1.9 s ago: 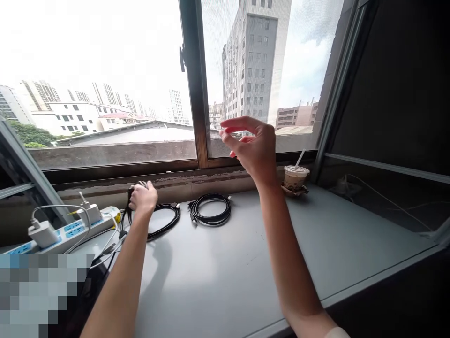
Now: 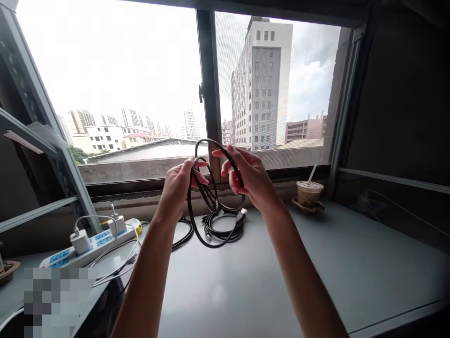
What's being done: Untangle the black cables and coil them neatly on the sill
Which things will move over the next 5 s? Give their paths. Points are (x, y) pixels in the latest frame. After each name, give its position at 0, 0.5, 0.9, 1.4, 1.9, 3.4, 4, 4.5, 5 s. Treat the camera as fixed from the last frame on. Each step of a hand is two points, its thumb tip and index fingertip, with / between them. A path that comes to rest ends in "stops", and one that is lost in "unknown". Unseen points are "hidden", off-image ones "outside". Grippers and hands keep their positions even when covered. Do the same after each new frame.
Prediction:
black HDMI cable: (214, 192) (207, 215) (226, 202) (255, 199) (230, 197) (216, 188) (203, 187) (209, 206) (214, 199)
left hand: (195, 159)/(206, 169) (204, 159)/(217, 171) (223, 176)/(223, 174) (231, 227)/(237, 213) (221, 159)/(235, 174) (171, 153)/(182, 155) (145, 153)/(164, 155) unknown
right hand: (227, 144)/(211, 157) (188, 208)/(199, 204) (235, 148)/(227, 156) (293, 146)/(284, 152) (218, 173)/(217, 185) (238, 163)/(234, 160) (235, 157)/(230, 156) (224, 220)/(214, 223) (257, 196)/(249, 195)

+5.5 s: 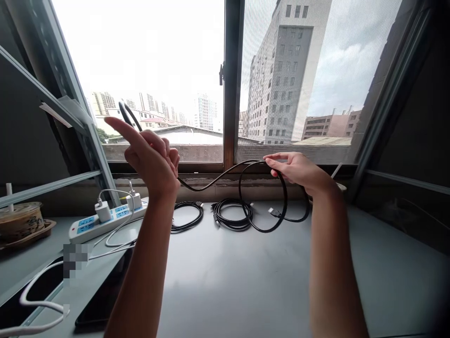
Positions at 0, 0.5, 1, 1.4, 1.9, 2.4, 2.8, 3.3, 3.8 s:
black HDMI cable: (243, 183) (249, 185) (253, 191) (254, 171) (242, 165) (266, 158) (245, 140) (243, 164) (234, 173)
left hand: (119, 116)/(158, 159) (229, 144)/(241, 179) (245, 153)/(235, 149) (245, 168)/(238, 155) (214, 147)/(210, 173) (259, 177)/(266, 198) (217, 151)/(223, 164) (217, 147)/(219, 160) (208, 137)/(217, 161)
right hand: (266, 159)/(264, 160) (229, 180)/(230, 139) (258, 163)/(248, 149) (271, 151)/(271, 118) (252, 144)/(259, 156) (270, 142)/(294, 163) (264, 133)/(271, 151) (254, 140)/(260, 115) (250, 142)/(246, 135)

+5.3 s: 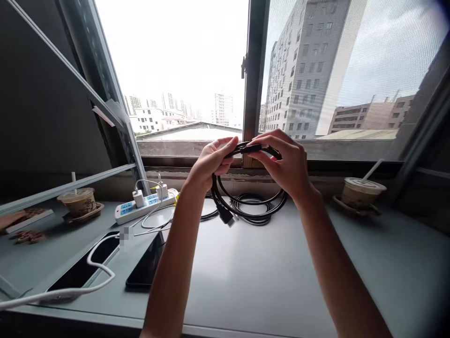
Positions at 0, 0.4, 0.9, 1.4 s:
black HDMI cable: (250, 180) (260, 168) (267, 160) (263, 167)
left hand: (240, 139)/(240, 142) (246, 150)/(243, 144) (249, 141)/(248, 138) (252, 171)/(248, 173)
right hand: (249, 152)/(251, 145) (273, 139)/(278, 137) (274, 132)/(271, 122) (273, 141)/(273, 135)

